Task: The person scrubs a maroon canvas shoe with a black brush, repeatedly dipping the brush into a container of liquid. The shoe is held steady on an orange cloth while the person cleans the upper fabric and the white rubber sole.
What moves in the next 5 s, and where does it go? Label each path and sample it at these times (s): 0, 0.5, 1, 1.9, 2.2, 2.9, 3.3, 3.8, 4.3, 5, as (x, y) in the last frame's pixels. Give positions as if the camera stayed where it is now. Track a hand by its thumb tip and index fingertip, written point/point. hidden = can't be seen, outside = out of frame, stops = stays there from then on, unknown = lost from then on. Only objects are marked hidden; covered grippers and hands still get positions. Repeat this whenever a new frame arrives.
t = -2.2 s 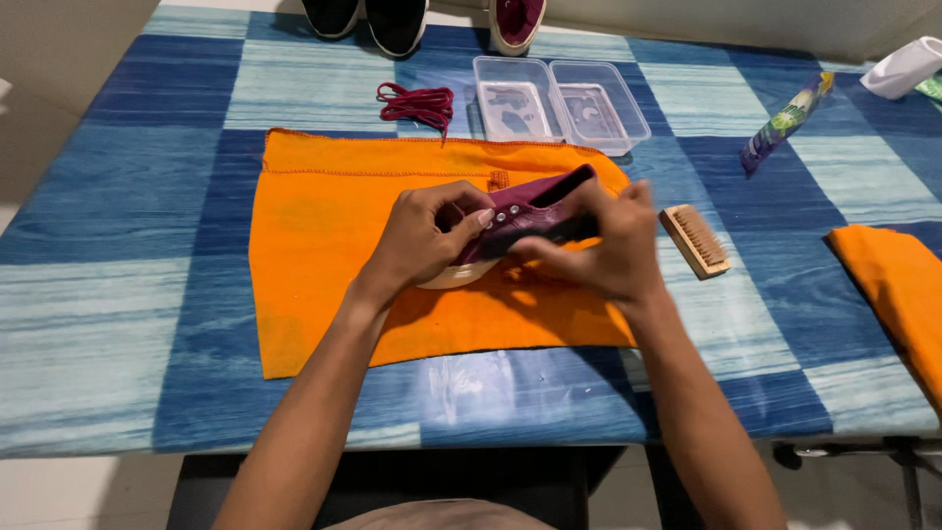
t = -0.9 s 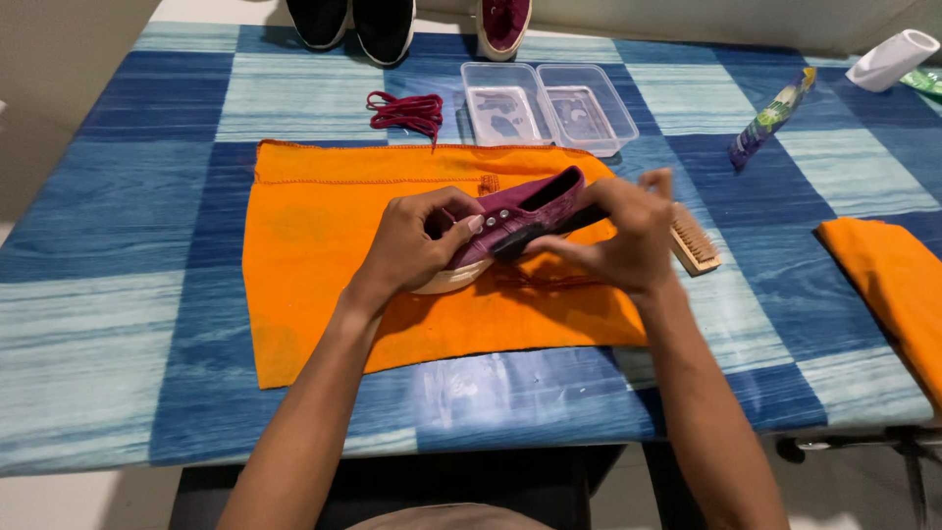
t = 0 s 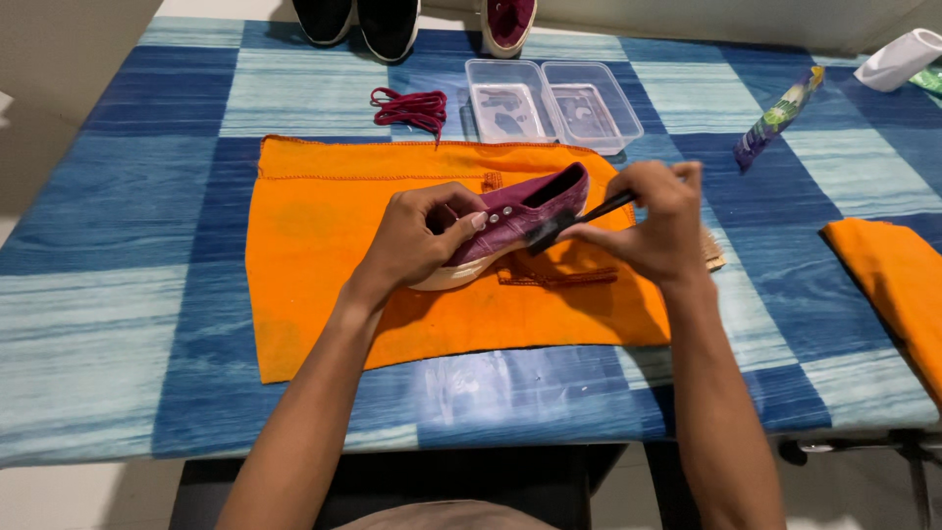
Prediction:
black brush: (583, 218) (577, 224) (569, 229) (574, 218) (564, 220) (610, 197) (630, 172) (560, 113) (522, 115) (517, 101)
left hand: (477, 223)/(489, 214) (480, 223)/(488, 216) (479, 226)/(487, 217) (484, 233)/(497, 215) (484, 231)/(498, 215) (482, 233)/(498, 215) (487, 229)/(492, 218) stops
right hand: (567, 230)/(613, 199) (553, 234)/(599, 212) (542, 239)/(594, 214) (550, 224)/(599, 201) (538, 229)/(586, 202) (587, 200)/(640, 184) (649, 145)/(659, 192) (571, 114)/(571, 112) (528, 111)/(524, 111) (519, 92)/(518, 97)

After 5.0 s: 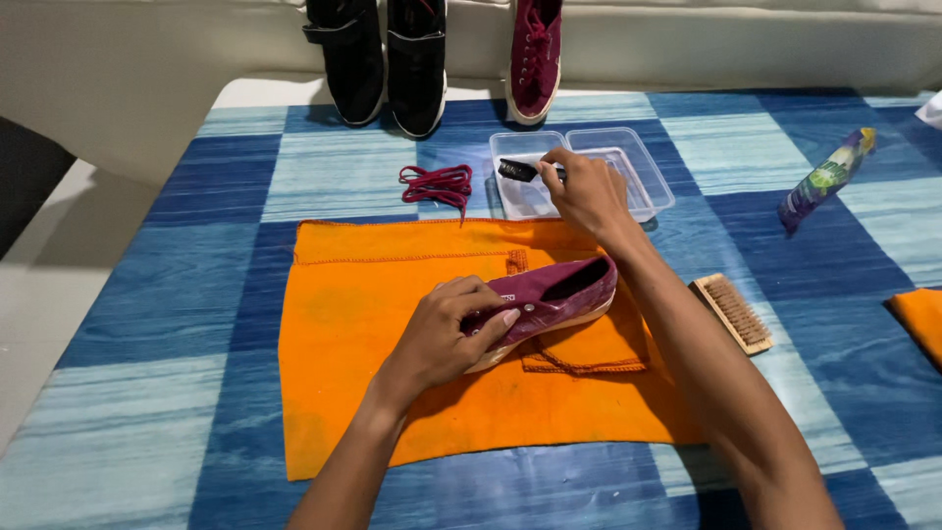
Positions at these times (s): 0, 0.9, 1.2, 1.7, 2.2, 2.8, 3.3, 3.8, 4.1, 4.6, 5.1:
maroon canvas shoe without laces: (530, 306) (526, 305) (509, 310) (515, 309) (516, 294) (521, 296) (521, 300) (529, 296) stops
black brush: (539, 172) (554, 171) (562, 193) (584, 245) (600, 223) (586, 243) (577, 249) (619, 230) (584, 248) (611, 233) (600, 239)
left hand: (512, 317)/(512, 313) (512, 325)/(507, 291) (507, 355)/(496, 279) (490, 363)/(477, 281) (513, 339)/(481, 271) (526, 341)/(492, 284) stops
right hand: (539, 165)/(540, 167) (569, 158)/(565, 173) (579, 196)/(575, 176) (611, 246)/(609, 221) (635, 201)/(621, 199) (610, 218)/(609, 208) (598, 225)/(606, 207) (646, 208)/(658, 191) (607, 224)/(620, 201) (636, 217)/(661, 192) (625, 225)/(653, 199)

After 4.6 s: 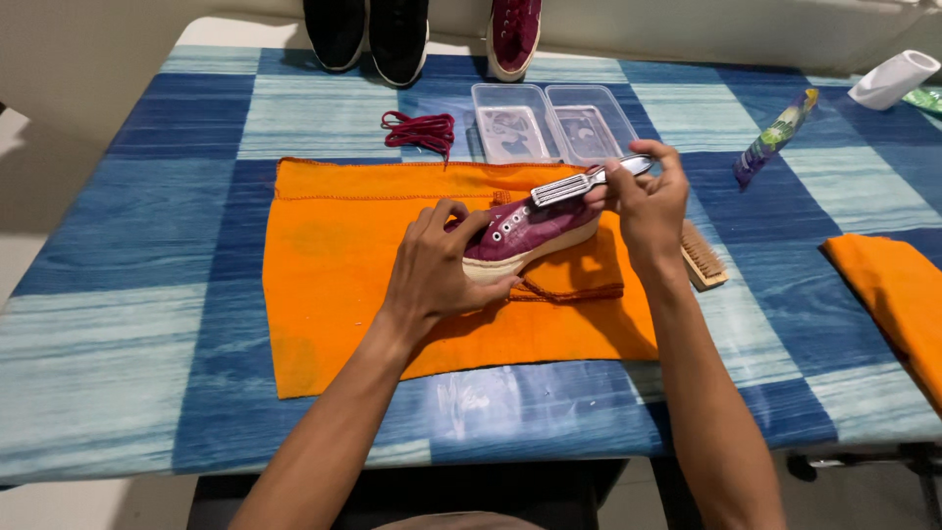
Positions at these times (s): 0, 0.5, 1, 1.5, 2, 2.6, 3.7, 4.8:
black brush: (592, 180) (582, 184) (556, 199) (559, 196) (565, 194) (574, 190) (548, 207) (530, 225)
right hand: (616, 162)/(638, 141) (606, 168)/(632, 146) (574, 177)/(593, 155) (574, 174)/(591, 154) (580, 172)/(599, 152) (591, 168)/(605, 153) (562, 184)/(581, 162) (540, 199)/(560, 167)

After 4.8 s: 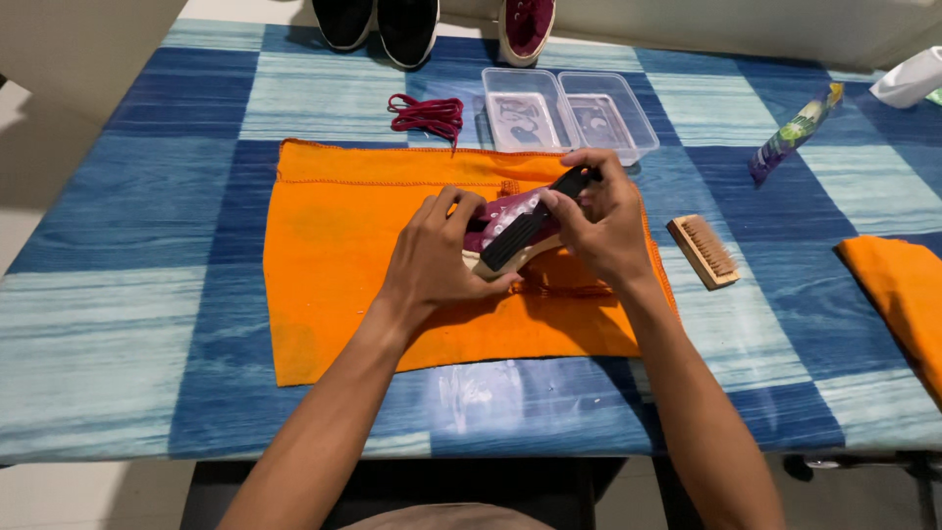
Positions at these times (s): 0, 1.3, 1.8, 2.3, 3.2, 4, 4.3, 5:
black brush: (539, 216) (593, 184) (588, 181) (538, 209) (546, 202) (573, 189) (565, 196) (594, 175)
right hand: (550, 190)/(572, 157) (603, 166)/(641, 123) (601, 162)/(642, 125) (539, 195)/(570, 157) (562, 182)/(585, 158) (580, 172)/(614, 128) (570, 178)/(605, 137) (601, 161)/(644, 131)

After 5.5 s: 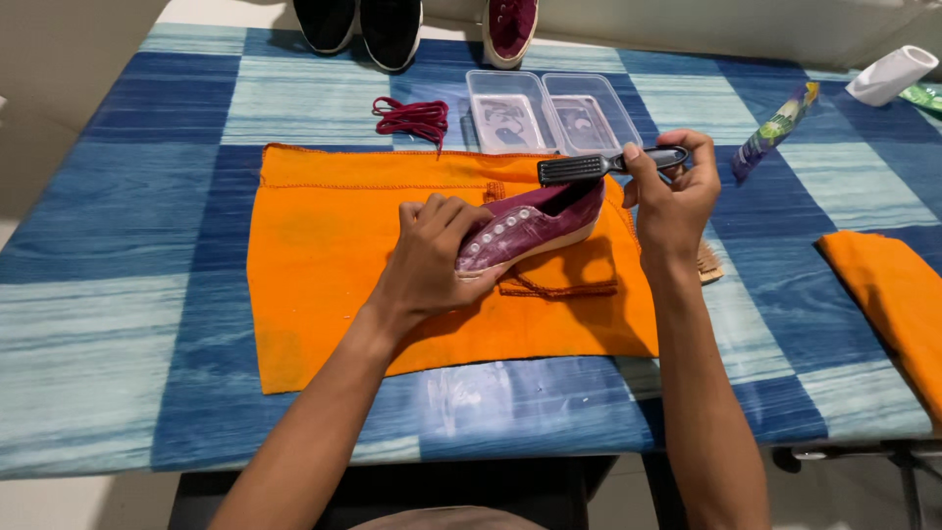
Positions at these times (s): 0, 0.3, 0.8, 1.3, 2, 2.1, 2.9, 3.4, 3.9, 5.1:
black brush: (612, 163) (606, 165) (591, 189) (588, 205) (545, 220) (551, 219) (541, 235) (560, 234) (586, 224) (543, 231)
left hand: (500, 275)/(493, 222) (496, 271)/(507, 243) (501, 259)/(494, 275) (492, 276)/(479, 282) (478, 270)/(457, 274) (484, 268)/(460, 273) (483, 251)/(464, 279) (483, 249)/(462, 277) (484, 251)/(461, 281) (482, 278)/(467, 261)
right hand: (635, 145)/(664, 139) (627, 149)/(656, 138) (607, 165)/(627, 151) (597, 180)/(601, 167) (547, 202)/(558, 191) (559, 203)/(570, 188) (543, 217)/(557, 208) (562, 224)/(575, 212) (596, 216)/(607, 200) (543, 216)/(562, 205)

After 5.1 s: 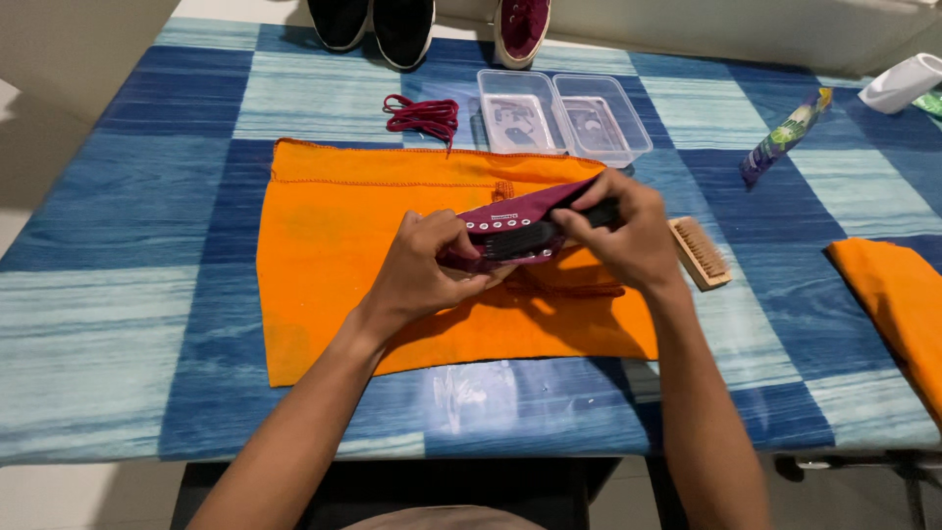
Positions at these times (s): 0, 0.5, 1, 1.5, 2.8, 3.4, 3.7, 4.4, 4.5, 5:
black brush: (552, 231) (540, 231) (544, 225) (546, 220) (584, 235) (531, 251) (561, 249) (558, 261) (534, 262) (529, 265)
left hand: (490, 277)/(476, 259) (488, 275)/(461, 267) (490, 273)/(461, 263) (484, 298)/(473, 230) (467, 259)/(481, 237) (469, 266)/(501, 216) (464, 267)/(502, 225) (458, 266)/(502, 225) (454, 266)/(504, 227) (452, 259)/(503, 225)
right hand: (553, 216)/(572, 205) (551, 217)/(565, 212) (553, 228)/(560, 206) (553, 222)/(562, 204) (591, 246)/(599, 223) (531, 258)/(527, 237) (562, 259)/(565, 240) (561, 269)/(568, 262) (536, 273)/(540, 261) (532, 274)/(538, 263)

